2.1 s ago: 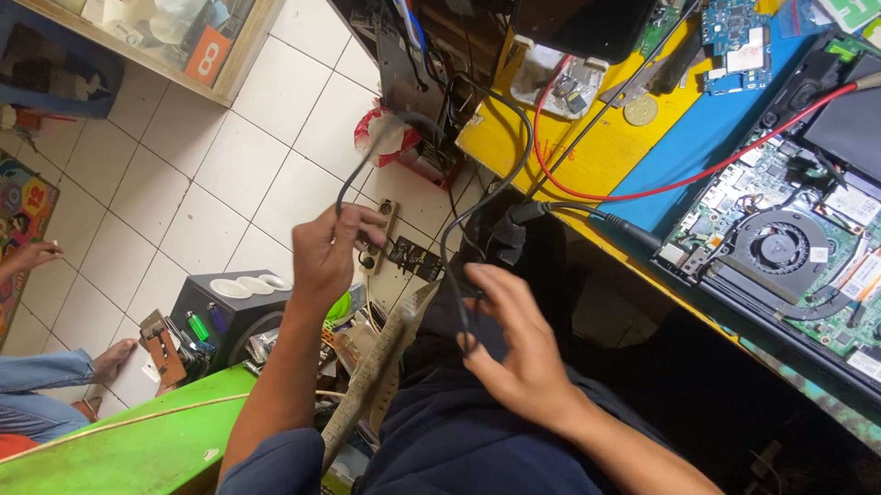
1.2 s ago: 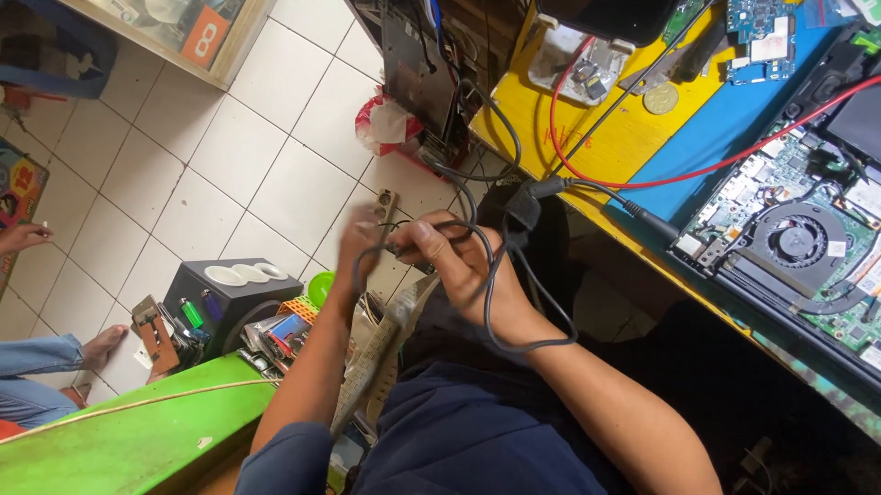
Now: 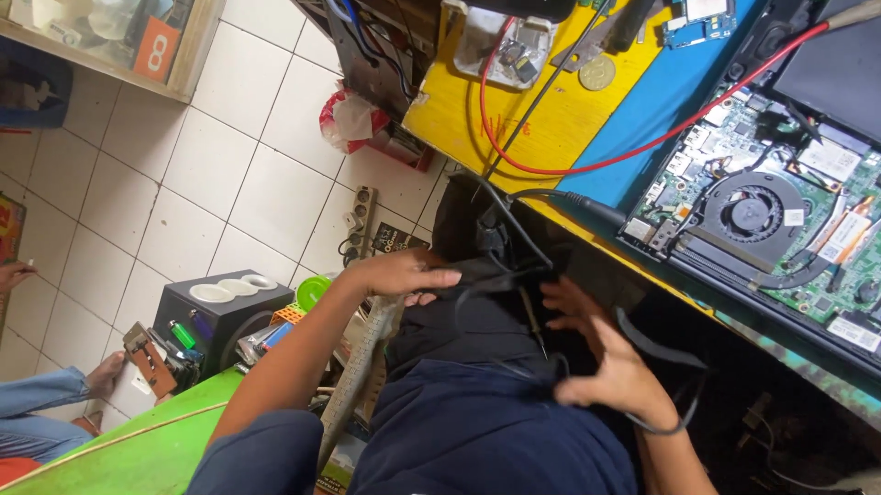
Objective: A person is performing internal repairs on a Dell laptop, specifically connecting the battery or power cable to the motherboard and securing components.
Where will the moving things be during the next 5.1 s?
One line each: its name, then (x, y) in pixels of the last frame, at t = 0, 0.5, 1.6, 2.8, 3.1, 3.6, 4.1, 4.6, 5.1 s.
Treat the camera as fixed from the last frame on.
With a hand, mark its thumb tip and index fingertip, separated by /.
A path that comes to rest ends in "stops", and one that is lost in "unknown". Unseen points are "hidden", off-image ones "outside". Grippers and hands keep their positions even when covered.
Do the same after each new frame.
black power adapter brick: (472, 276) (471, 292) (487, 296) (481, 289) (501, 290) (486, 286) (483, 295) (464, 313) (463, 299)
black AC power cord: (352, 250) (410, 291) (444, 277) (425, 276) (402, 261) (424, 280) (426, 289) (417, 299) (413, 283)
left hand: (458, 282)/(436, 300) (461, 272)/(450, 310) (437, 271)/(436, 284) (405, 271)/(407, 286) (388, 259)/(389, 275) (410, 283)/(409, 290) (414, 288)/(408, 304) (413, 293)/(409, 306) (414, 278)/(410, 297)
right hand: (562, 389)/(567, 280) (532, 280)/(516, 259) (487, 322)/(488, 282) (491, 311)/(490, 267) (505, 308)/(508, 264) (478, 314)/(479, 266) (479, 320)/(473, 272) (467, 336)/(463, 285) (465, 327)/(465, 271)

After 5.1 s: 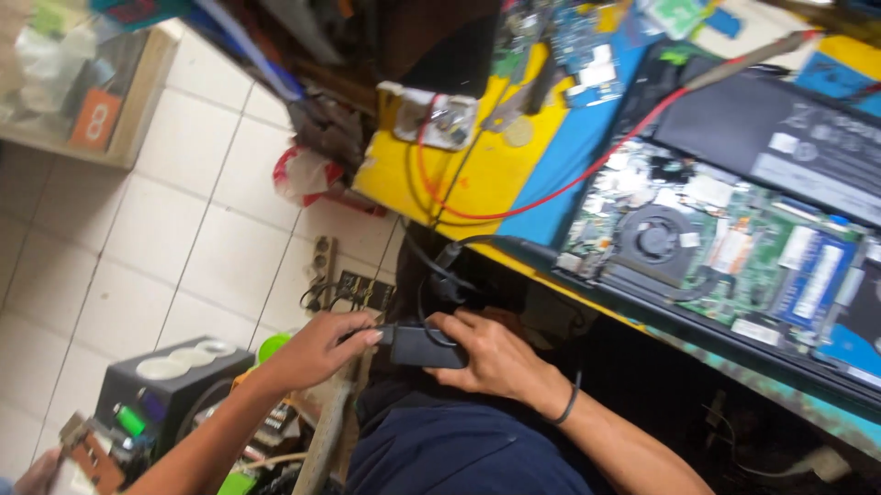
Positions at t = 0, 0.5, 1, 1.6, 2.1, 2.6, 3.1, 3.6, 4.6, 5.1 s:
black power adapter brick: (427, 345) (434, 351) (432, 352) (431, 334) (424, 336) (420, 333) (424, 326) (421, 326) (318, 265) (345, 266)
black AC power cord: (379, 334) (427, 328) (431, 324) (447, 294) (435, 292) (442, 276) (379, 289) (374, 291) (427, 231) (468, 225)
left hand: (377, 331)/(375, 349) (386, 337)/(385, 354) (384, 335)/(381, 352) (374, 314)/(364, 298) (364, 314)/(371, 303) (362, 309)/(369, 301) (362, 295)/(372, 285) (365, 294)/(376, 284) (309, 264)/(319, 249) (339, 259)/(346, 248)
right hand: (432, 373)/(426, 317) (437, 375)/(435, 325) (435, 374)/(433, 324) (431, 363)/(431, 312) (424, 361)/(426, 310) (417, 361)/(423, 309) (418, 359)/(422, 308) (412, 356)/(421, 304) (436, 374)/(426, 363) (454, 345)/(460, 346)

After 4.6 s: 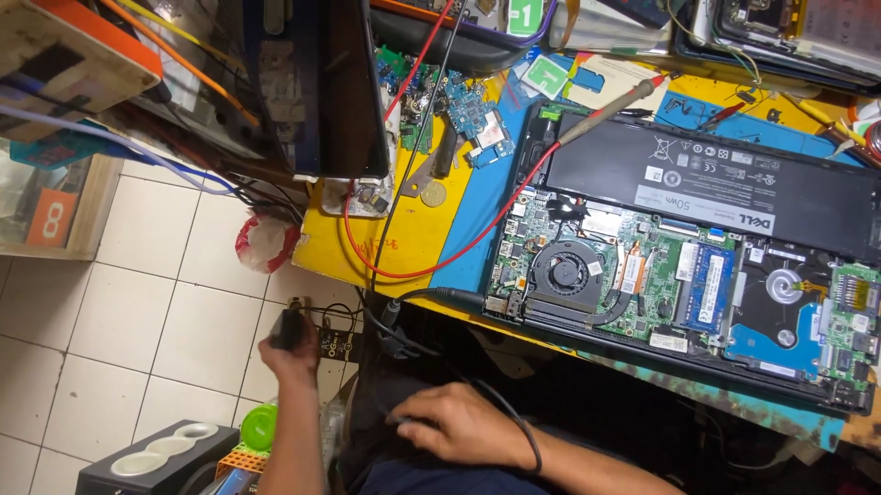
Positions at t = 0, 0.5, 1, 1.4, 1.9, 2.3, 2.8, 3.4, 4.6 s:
black power adapter brick: (286, 330) (314, 326) (318, 327) (328, 324) hidden hidden hidden hidden hidden
left hand: (276, 330)/(285, 313) (308, 319)/(314, 307) (310, 314)/(309, 302) (309, 315)/(306, 305) (319, 317)/(317, 309) (330, 325)/(335, 316) (346, 315)/(351, 316) (351, 323)/(361, 323) (376, 290)/(380, 273)
right hand: (400, 429)/(391, 418) (419, 395)/(425, 394) (395, 397)/(384, 366) (483, 398)/(460, 378) (500, 392)/(491, 383) (545, 427)/(538, 408) (553, 347)/(570, 264) (551, 360)/(575, 289) (721, 186)/(717, 153)

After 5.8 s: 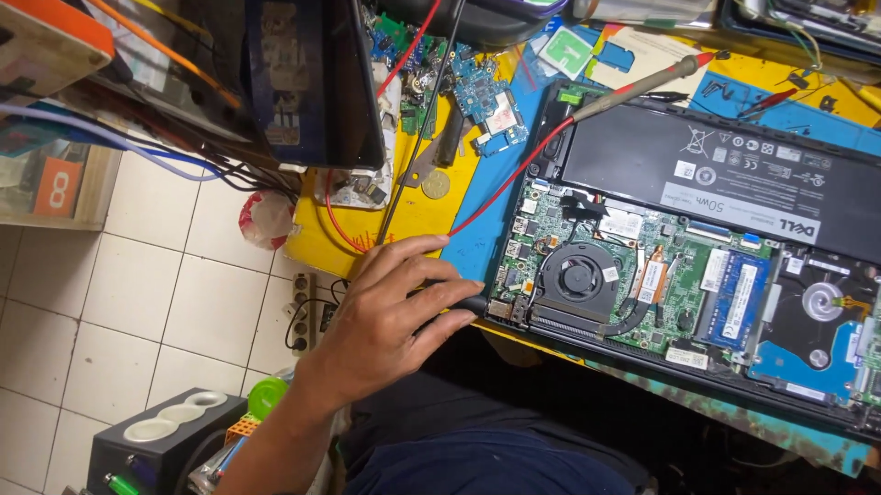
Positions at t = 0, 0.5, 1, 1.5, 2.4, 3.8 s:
opened Dell laptop: (702, 254) (702, 254) (704, 260) (739, 270) (717, 272) (732, 269)
left hand: (473, 314)/(476, 287) (482, 313)/(482, 295) (482, 315)/(483, 298) (482, 318)/(484, 301) (547, 138)/(552, 108) (589, 137)/(547, 70)

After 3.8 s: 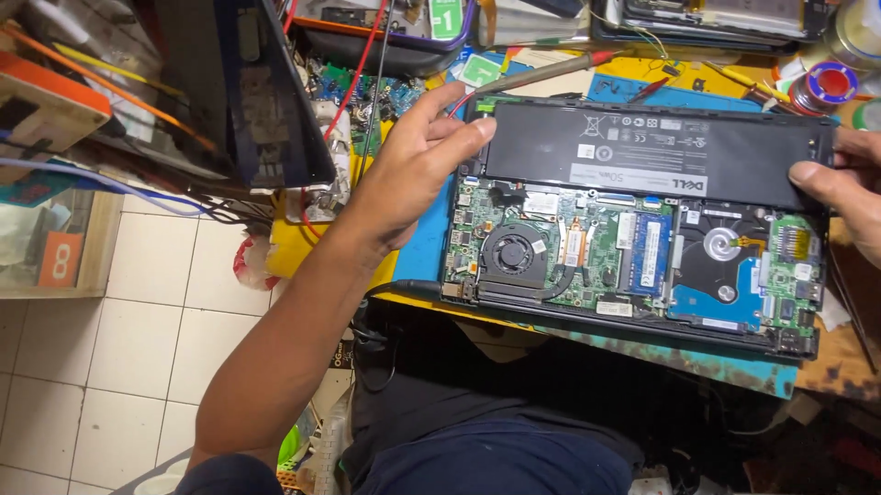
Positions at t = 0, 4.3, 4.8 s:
opened Dell laptop: (640, 224) (720, 108) (732, 94)
left hand: (486, 126)/(462, 84) outside outside

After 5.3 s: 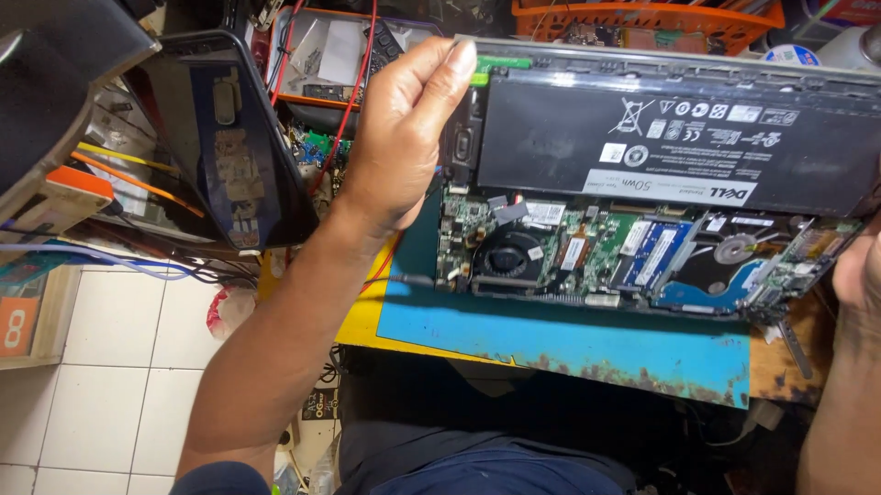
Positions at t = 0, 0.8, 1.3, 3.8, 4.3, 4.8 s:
opened Dell laptop: (658, 182) (599, 273) (599, 275) hidden hidden (578, 270)
black charger cable with barrel plug: (416, 281) (416, 281) (416, 281) (398, 337) (350, 343) (408, 397)
left hand: (466, 52)/(472, 92) (464, 166)/(459, 169) (476, 168)/(455, 160) (401, 351)/(408, 336) (390, 351)/(390, 322) (436, 363)/(448, 360)
right hand: outside/(863, 143) (727, 197)/(731, 168) (724, 197)/(733, 171) unknown

